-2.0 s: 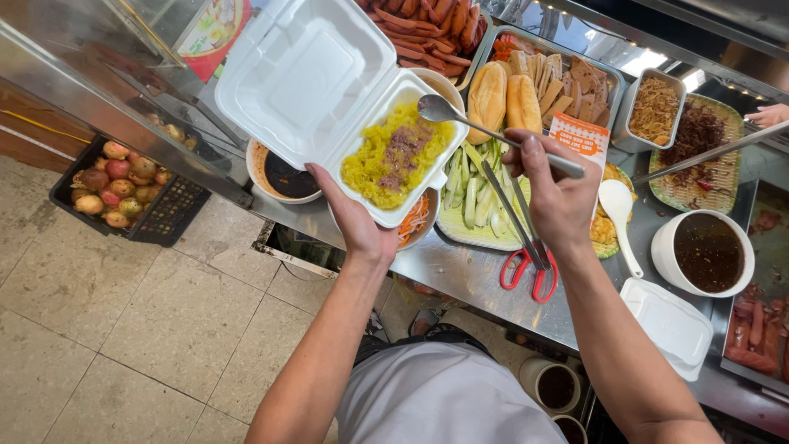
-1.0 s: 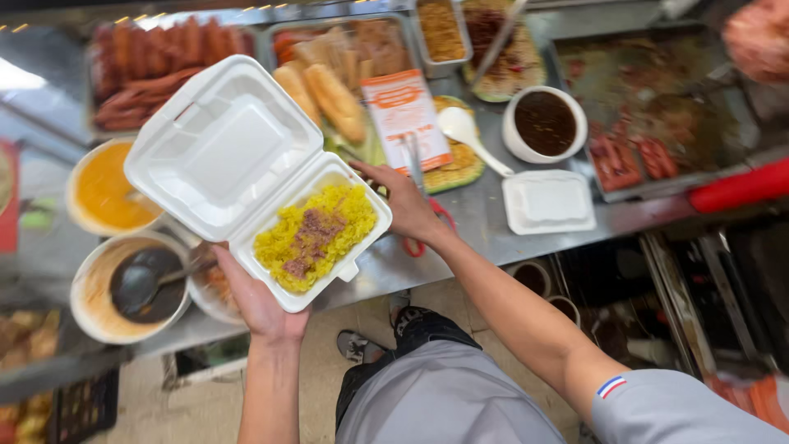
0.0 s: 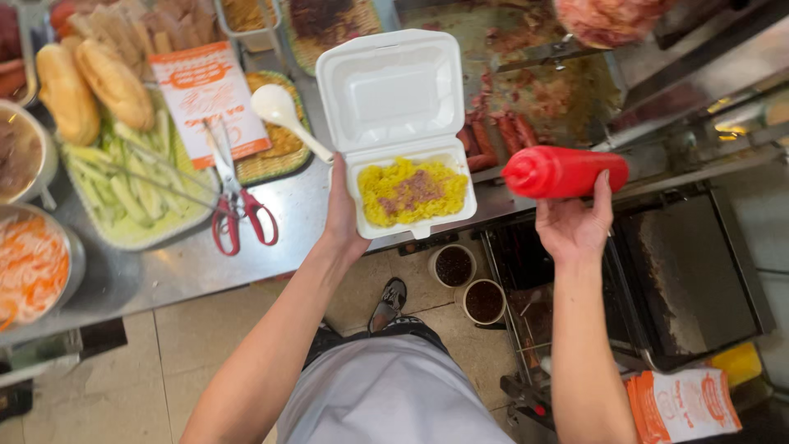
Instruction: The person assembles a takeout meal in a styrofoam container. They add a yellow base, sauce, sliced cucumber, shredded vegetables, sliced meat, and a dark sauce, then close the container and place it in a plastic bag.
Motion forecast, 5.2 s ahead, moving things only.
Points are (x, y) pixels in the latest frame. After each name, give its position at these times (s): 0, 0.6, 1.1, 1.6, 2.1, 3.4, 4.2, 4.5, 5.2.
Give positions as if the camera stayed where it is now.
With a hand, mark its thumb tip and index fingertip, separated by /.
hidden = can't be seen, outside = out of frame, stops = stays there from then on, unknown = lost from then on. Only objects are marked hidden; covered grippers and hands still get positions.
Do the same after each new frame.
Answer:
open white styrofoam container with yellow rice: (399, 142) (357, 162) (349, 164) (379, 148) (445, 98) (138, 245) (241, 200) stops
red squeeze bottle: (567, 173) (461, 221) (466, 229) (559, 225) (637, 168) (400, 249) stops
red-handled scissors: (233, 191) (233, 191) (233, 191) (233, 191) (233, 191) (282, 190) (257, 184) (213, 227) (199, 253)
left hand: (338, 156)/(385, 150) (280, 186)/(336, 171) (266, 188)/(322, 173) (305, 161)/(362, 155) (388, 107)/(441, 95) (55, 295)/(122, 257) (95, 231)/(87, 233) (71, 236)/(77, 239) (73, 240)/(80, 243)
right hand: (611, 171)/(571, 161) (423, 247)/(464, 209) (457, 252)/(512, 213) (568, 235)/(615, 207) (653, 183)/(610, 166) (242, 239)/(269, 202) (214, 240)/(224, 187) (183, 279)/(183, 227) (164, 280)/(174, 282)

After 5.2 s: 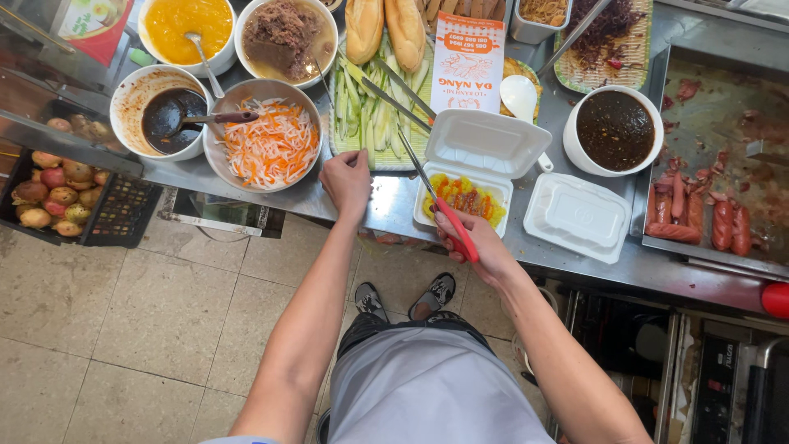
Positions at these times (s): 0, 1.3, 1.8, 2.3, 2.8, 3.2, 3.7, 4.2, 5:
open white styrofoam container with yellow rice: (476, 173) (476, 173) (476, 173) (486, 165) (366, 81) (231, 90) (101, 170) (131, 148) (155, 135)
red-handled scissors: (438, 201) (506, 265) (491, 262) (537, 210) (488, 191) (433, 196) stops
metal tongs: (397, 96) (397, 96) (397, 96) (397, 96) (397, 96) (397, 96) (399, 99) (308, 129) (270, 142)
cucumber strip: hidden (471, 201) (484, 199) (484, 199) (390, 127) (260, 113) (113, 208) (122, 183) hidden
left hand: (365, 147)/(360, 150) (453, 207)/(453, 206) (462, 198)/(456, 195) (440, 175)/(443, 192) (317, 127)/(354, 105) (191, 144)/(233, 108) (62, 238)/(111, 193) (81, 208)/(130, 170) (92, 199)/(148, 161)
right hand: (440, 214)/(431, 217) (516, 274)/(495, 278) (504, 277)/(484, 284) (518, 224)/(546, 210) (495, 212)/(511, 172) (458, 206)/(452, 187) (399, 127)/(410, 104) (283, 151)/(284, 134) (202, 186)/(188, 151)

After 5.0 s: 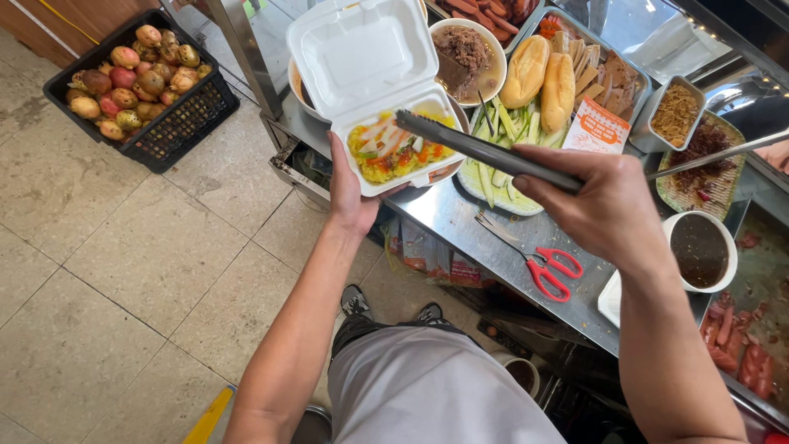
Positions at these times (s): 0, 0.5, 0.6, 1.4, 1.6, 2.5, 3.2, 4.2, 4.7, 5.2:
open white styrofoam container with yellow rice: (380, 101) (446, 78) (470, 70) (531, 19) (541, 17) outside outside (603, 195) (617, 171) (615, 166)
metal tongs: (491, 153) (581, 157) (629, 135) (708, 66) (675, 62) outside outside (783, 243) (731, 256) (691, 245)
bunch of shredded carrot and radish: (390, 136) (450, 126) (484, 119) (537, 66) (523, 61) (466, 40) (472, 42) (605, 234) (611, 206) hidden
pale slice of pork roll: hidden hidden hidden hidden (569, 49) (446, 35) (452, 38) (589, 220) (603, 194) (598, 199)
red sausage strip: hidden hidden hidden hidden hidden hidden hidden (764, 171) (698, 190) (648, 195)
left hand: (330, 136)/(373, 122) (386, 112)/(432, 102) (411, 101)/(451, 91) (487, 45)/(515, 40) (492, 35)/(517, 30) (399, 19)/(429, 10) (402, 22)/(431, 13) (564, 180)/(577, 193) (585, 163)/(563, 182) (655, 181)/(651, 185)
right hand: (524, 182)/(521, 147) (604, 201)/(618, 156) (647, 187)/(670, 147) (711, 94)/(720, 75) (705, 92)/(700, 64) (606, 8)/outside outside (779, 275)/outside (742, 292)/(750, 272) (721, 279)/(714, 257)

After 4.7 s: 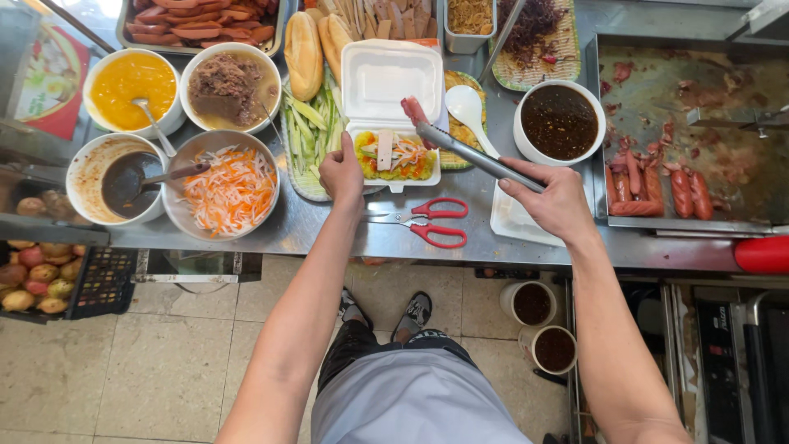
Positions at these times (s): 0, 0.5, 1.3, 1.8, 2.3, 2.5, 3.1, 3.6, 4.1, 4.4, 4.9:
open white styrofoam container with yellow rice: (392, 118) (388, 115) (388, 115) (388, 115) (388, 115) (388, 115) (391, 115) (355, 88) (397, 89) (494, 105) (596, 102)
red-handled scissors: (412, 221) (412, 221) (391, 205) (436, 232) (421, 191) (416, 193) (445, 133) (434, 124) (477, 116) stops
metal tongs: (481, 158) (456, 163) (464, 128) (464, 128) (464, 128) (464, 128) (464, 128) (464, 128) (481, 117) (592, 148) (734, 177)
bunch of shredded carrot and radish: (406, 153) hidden hidden (399, 147) (401, 147) (402, 147) (404, 147) (365, 123) (407, 128) (515, 149) (636, 142)
pale slice of pork roll: (385, 150) (383, 158) (383, 158) (383, 158) (383, 158) (383, 158) (387, 144) (345, 125) (385, 126) (476, 141) (582, 137)
red sausage strip: (417, 117) (385, 144) (383, 132) (379, 120) (400, 132) (392, 140) (413, 128) (383, 99) (432, 106) (538, 130) (659, 125)
left hand: (346, 136)/(352, 158) (378, 132)/(385, 133) (367, 129)/(370, 126) (363, 118)/(367, 116) (374, 129)/(377, 128) (382, 132)/(387, 133) (348, 133)/(348, 147) (290, 97)/(322, 105) (338, 99)/(378, 102) (446, 99)/(484, 110) (574, 101)/(602, 112)
right hand: (503, 187)/(506, 162) (490, 182)/(483, 160) (437, 222)/(422, 193) (438, 254)/(430, 247) (429, 199)/(409, 215) (433, 200)/(406, 218) (431, 144)/(447, 138) (416, 143)/(442, 125) (469, 153)/(490, 145) (579, 187)/(607, 169) (742, 191)/(743, 183)

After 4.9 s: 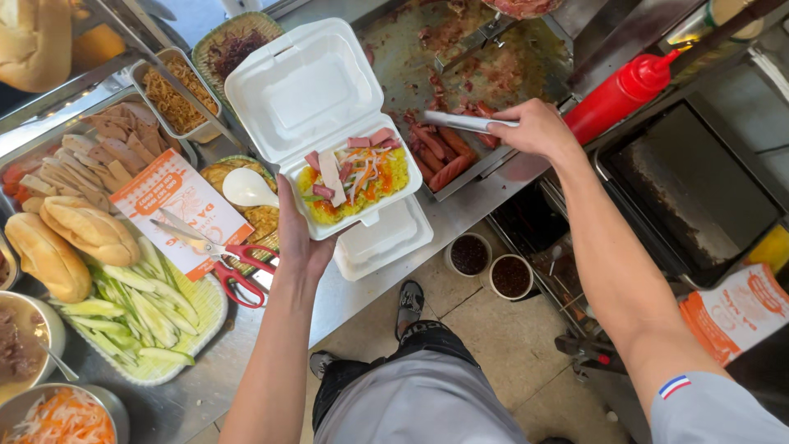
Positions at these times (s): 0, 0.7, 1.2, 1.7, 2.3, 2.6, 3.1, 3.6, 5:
open white styrofoam container with yellow rice: (327, 133) (350, 102) (329, 96) (333, 97) (340, 99) (316, 104) (311, 116) (178, 235) outside
metal tongs: (475, 123) (453, 111) (504, 83) (475, 91) (441, 111) (492, 85) (464, 85) (256, 209) hidden
pale slice of pork roll: (332, 178) (359, 138) (338, 136) (344, 135) (353, 133) (329, 137) (329, 153) (204, 280) outside
red sausage strip: (371, 139) (390, 104) (377, 90) (384, 91) hidden hidden hidden hidden hidden
bunch of grilled meat bits: hidden (371, 115) (357, 115) (365, 110) (372, 110) (349, 117) (349, 131) (214, 263) outside
left hand: (278, 177)/(321, 157) (306, 140)/(347, 124) (289, 137)/(326, 118) (297, 136)/(332, 118) (304, 141)/(342, 122) (282, 146)/(321, 123) (282, 164)/(320, 139) (127, 325)/(169, 270) outside
right hand: (490, 129)/(490, 116) (490, 121)/(477, 96) (525, 107)/(525, 79) (492, 108)/(489, 88) (479, 125)/(467, 93) (510, 101)/(512, 73) (486, 105)/(484, 83) (313, 211)/(284, 183) unknown

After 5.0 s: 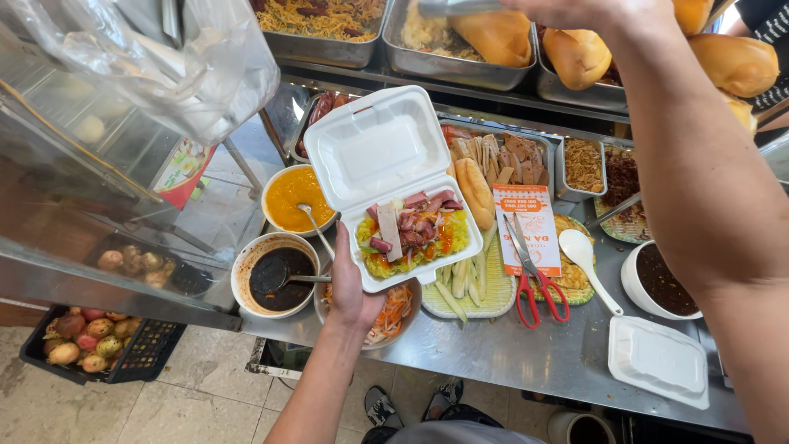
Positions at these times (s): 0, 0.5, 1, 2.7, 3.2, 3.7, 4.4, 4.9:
open white styrofoam container with yellow rice: (392, 190) (388, 186) (382, 190) (380, 180) (405, 189) (432, 213) (515, 238) (587, 211)
metal tongs: hidden hidden hidden hidden (577, 108) (586, 262) (730, 265) (659, 182)
pale slice of pork roll: (390, 231) (383, 228) (378, 226) (375, 211) hidden hidden hidden hidden
clump of pale shredded meat: hidden hidden hidden (402, 216) (426, 225) (444, 257) (526, 278) (597, 240)
clump of pale shredded meat: hidden hidden hidden hidden (448, 96) (463, 248) (544, 269) (614, 233)
left hand: (340, 223)/(373, 199) (336, 220)/(368, 196) (333, 222)/(366, 198) (333, 220)/(363, 194) (360, 225)/(391, 203) (383, 247)/(415, 228) (476, 270)/(495, 250) (552, 233)/(573, 220)

